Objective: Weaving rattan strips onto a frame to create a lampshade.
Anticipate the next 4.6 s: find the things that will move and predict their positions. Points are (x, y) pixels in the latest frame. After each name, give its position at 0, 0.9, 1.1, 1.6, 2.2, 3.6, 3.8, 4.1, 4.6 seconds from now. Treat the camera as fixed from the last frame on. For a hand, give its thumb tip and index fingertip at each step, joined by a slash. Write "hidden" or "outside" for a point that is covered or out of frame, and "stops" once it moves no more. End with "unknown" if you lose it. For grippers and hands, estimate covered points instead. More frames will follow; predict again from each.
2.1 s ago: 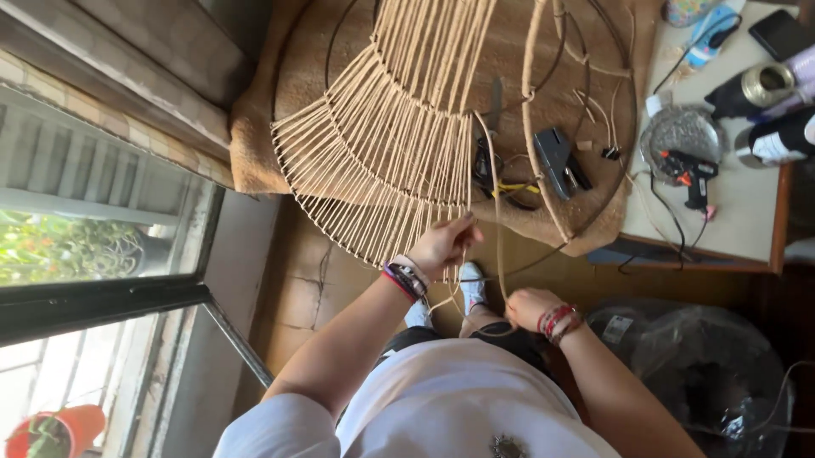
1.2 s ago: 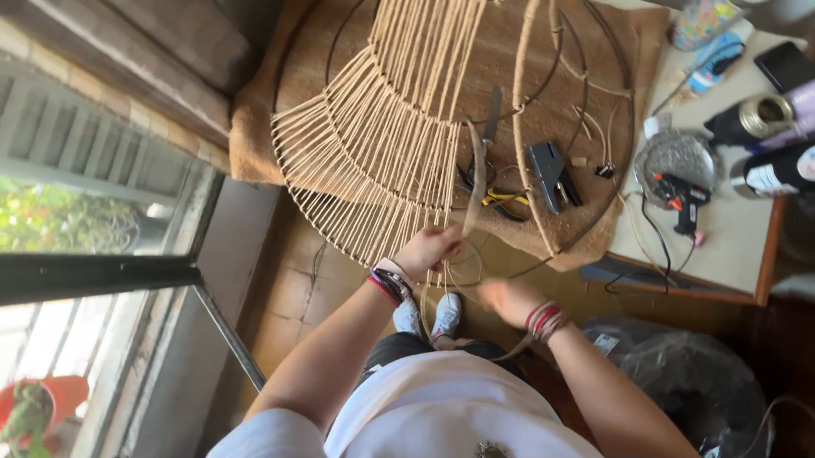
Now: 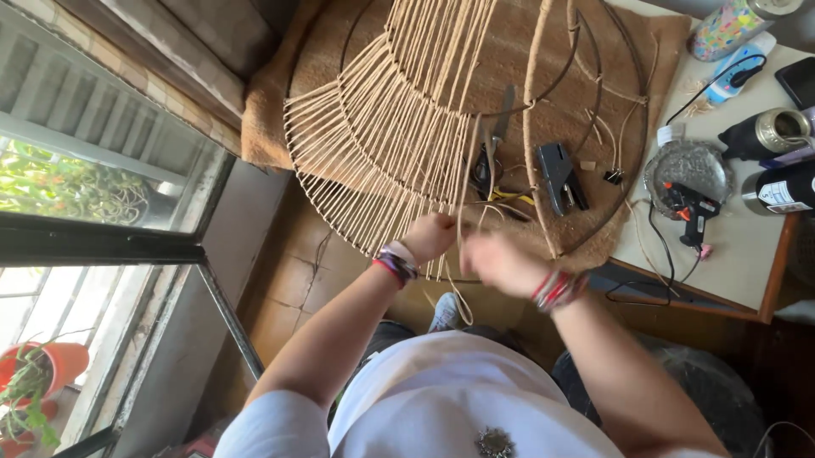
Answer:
long tan rattan strand: (461, 235) (475, 216) (467, 210) (468, 205) (472, 182) (468, 219) (470, 228) (469, 220) (458, 222)
left hand: (467, 229)/(454, 236) (470, 210)/(462, 238) (463, 211)/(461, 233) (462, 208)/(458, 231) (460, 209)/(455, 229) (463, 209)/(469, 232) (473, 222)/(463, 246) (461, 226)/(449, 232) (463, 223)/(454, 233)
right hand: (468, 254)/(467, 264) (480, 250)/(479, 263) (492, 223)/(478, 229) (486, 206)/(487, 194) (489, 138)/(500, 155) (476, 248)/(476, 256) (478, 261)/(469, 250) (483, 248)/(480, 253) (481, 251)/(481, 261)

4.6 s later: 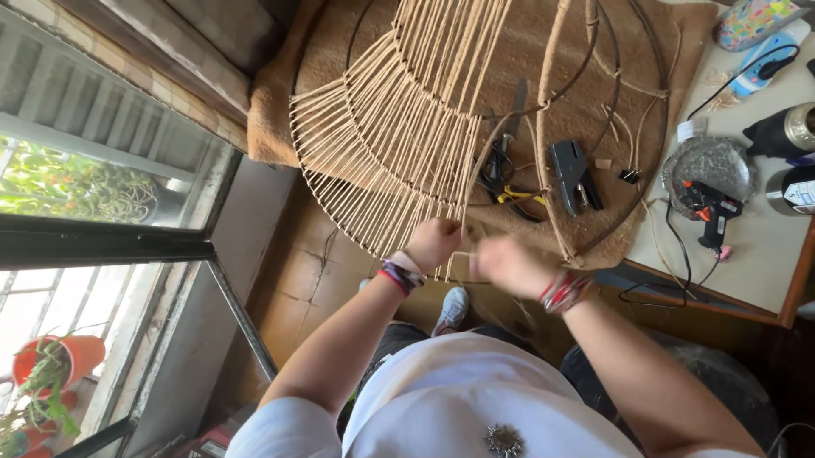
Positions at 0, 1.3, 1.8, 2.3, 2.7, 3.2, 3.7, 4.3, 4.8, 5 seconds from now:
long tan rattan strand: (465, 229) (456, 228) (451, 218) (427, 190) (462, 200) (482, 146) (504, 18) outside outside (542, 112)
left hand: (470, 230)/(461, 239) (459, 222)/(455, 217) (439, 218)/(450, 225) (408, 205)/(426, 173) (451, 223)/(464, 191) (516, 141)/(513, 146) outside outside (555, 43)/(547, 78) (513, 187)/(508, 194)
right hand: (488, 260)/(488, 270) (499, 256)/(483, 259) (495, 122)/(486, 116) (494, 120)/(481, 114) (494, 121)/(481, 118) (482, 108)/(488, 117) (526, 31)/(534, 59) (544, 2)/(523, 12) outside/(539, 15) outside/(532, 6)

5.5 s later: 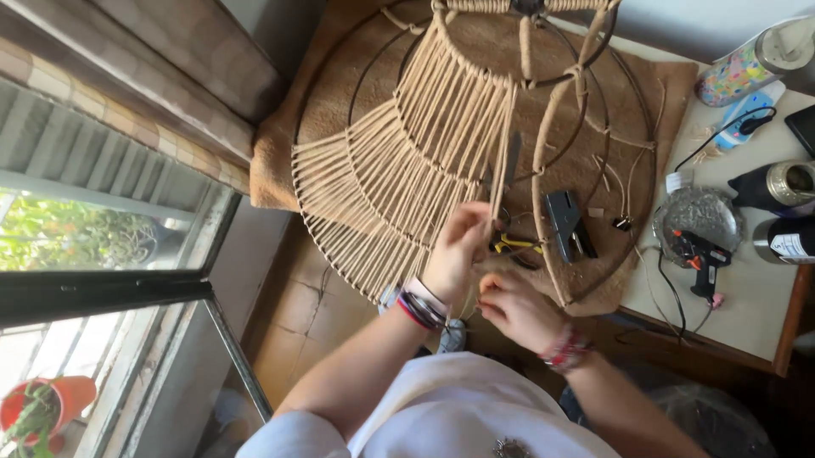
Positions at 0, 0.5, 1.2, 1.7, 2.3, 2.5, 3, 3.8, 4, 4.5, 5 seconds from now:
long tan rattan strand: (492, 223) (554, 205) (498, 269) (497, 276) (492, 267) (483, 261) (483, 237) (510, 247) (493, 216) (551, 132) (494, 263)
left hand: (488, 222)/(494, 221) (484, 224)/(501, 239) (498, 268)/(477, 285) (498, 268)/(500, 282) (483, 258)/(491, 290) (476, 253)/(480, 283) (478, 250)/(475, 278) (483, 247)/(491, 272) (472, 237)/(481, 260) (467, 244)/(462, 264) (494, 270)/(485, 293)
right hand: (481, 303)/(483, 303) (554, 211)/(542, 170) (519, 319)/(509, 320) (515, 332)/(518, 339) (500, 311)/(500, 317) (498, 243)/(484, 237) (480, 184)/(486, 172) (516, 275)/(510, 271) (509, 214)/(504, 202) (576, 35)/(555, 48) (505, 333)/(500, 337)

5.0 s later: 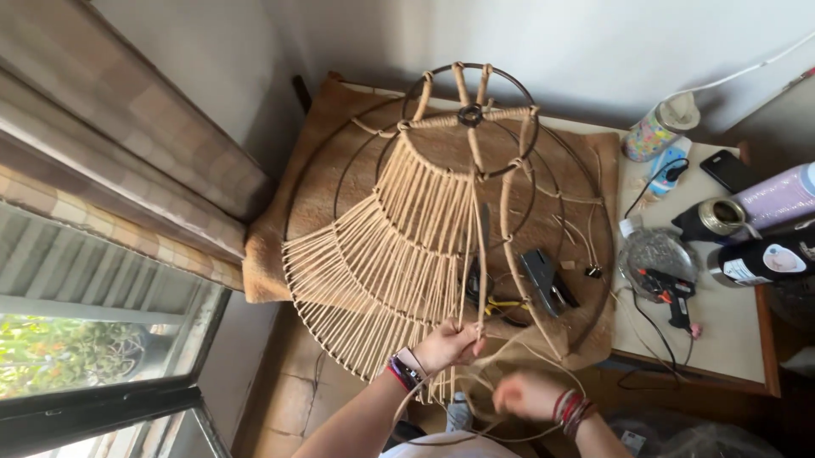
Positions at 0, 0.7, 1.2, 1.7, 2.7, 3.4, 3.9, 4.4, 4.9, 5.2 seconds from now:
long tan rattan strand: (481, 324) (529, 308) (509, 325) (497, 338) (501, 367) (472, 319) (440, 222) stops
table knife with dark handle: (485, 235) (485, 235) (485, 235) (485, 235) (485, 235) (486, 241) (491, 210) (482, 269) (471, 205) (459, 167)
left hand: (481, 330)/(477, 354) (489, 339)/(468, 351) (482, 332)/(466, 348) (486, 323)/(471, 345) (473, 317)/(489, 320) (493, 337)/(482, 306) (408, 258)/(426, 243) (425, 166)/(444, 166) (447, 140)/(467, 144) (449, 132)/(471, 133)
right hand: (504, 394)/(501, 399) (521, 337)/(500, 338) (521, 353)/(515, 370) (516, 367)/(511, 374) (539, 394)/(540, 398) (476, 260)/(476, 266) (488, 246)/(492, 246) (493, 309)/(495, 304) (485, 266)/(489, 260) (483, 231)/(489, 220)

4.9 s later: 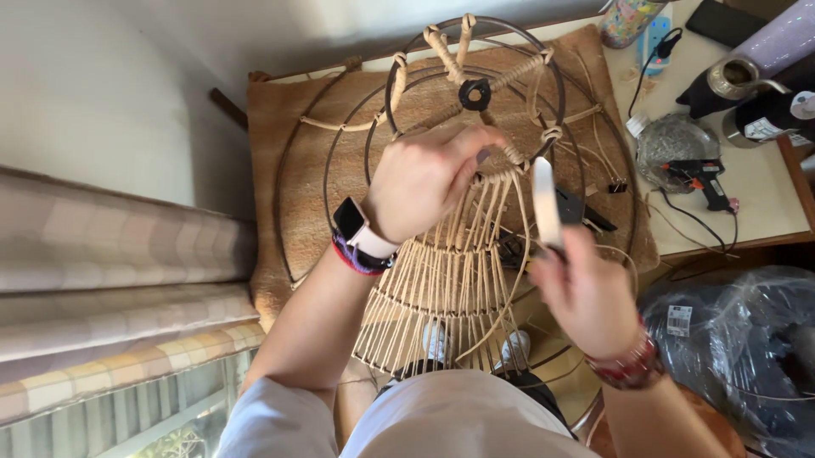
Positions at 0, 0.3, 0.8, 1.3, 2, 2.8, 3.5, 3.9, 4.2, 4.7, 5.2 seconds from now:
long tan rattan strand: (520, 277) (520, 277) (520, 277) (520, 277) (520, 277) (520, 277) (520, 277) (520, 277) (520, 277) (520, 277) (579, 290)
table knife with dark handle: (549, 229) (525, 180) (558, 185) (551, 136) (542, 104) (628, 123) (682, 204) (715, 212) (596, 185) (542, 209) (542, 209)
left hand: (475, 149)/(502, 143) (476, 140)/(506, 130) (512, 143)/(529, 140) (518, 153)/(524, 137) (517, 138)/(517, 143) (516, 129)/(510, 141) (620, 252)/(600, 224) (593, 219)/(584, 215) (582, 253)/(574, 240) (567, 255)/(524, 233) (506, 176)/(526, 175)
right hand: (547, 257)/(548, 247) (539, 226)/(541, 210) (533, 228)/(543, 197) (532, 221)/(537, 188) (532, 228)/(529, 205) (535, 215)/(533, 202) (595, 262)/(593, 255) (631, 243)/(625, 233) (557, 187)/(542, 169) (540, 177)/(528, 171) (529, 171)/(522, 180)

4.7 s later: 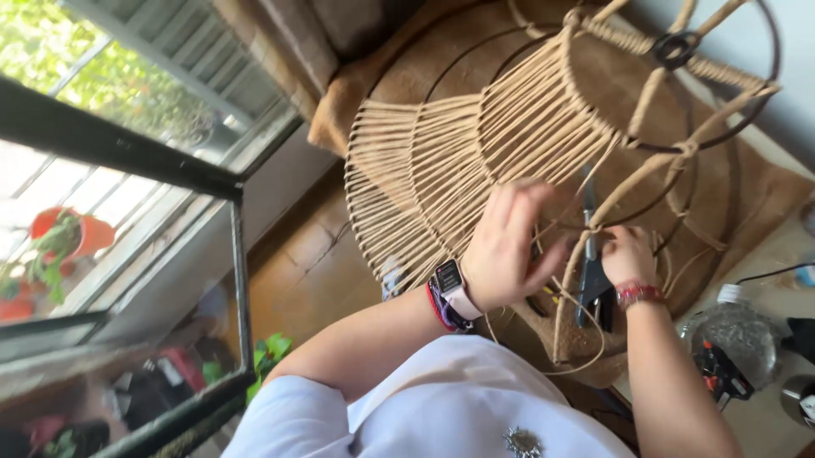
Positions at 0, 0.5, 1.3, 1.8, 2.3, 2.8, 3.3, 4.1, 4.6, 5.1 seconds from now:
long tan rattan strand: (560, 290) (554, 247) (545, 219) (526, 257) (585, 146) (671, 236) (634, 232) (511, 268) (487, 285) (521, 311)
left hand: (573, 242)/(566, 194) (613, 124)/(626, 149) (500, 245)/(539, 213) (598, 166)/(587, 162) (631, 101)/(619, 100) (585, 299)/(567, 296) (582, 252)/(562, 255) (516, 262)/(524, 282) (490, 277)/(502, 261) (469, 303)/(481, 295)
right hand: (611, 242)/(609, 229) (620, 193)/(605, 195) (629, 179)/(613, 179) (589, 128)/(581, 124) (637, 82)/(586, 64) (638, 195)/(631, 185) (636, 201)/(639, 192) (504, 334)/(503, 336) (458, 352)/(457, 357) (506, 332)/(481, 358)

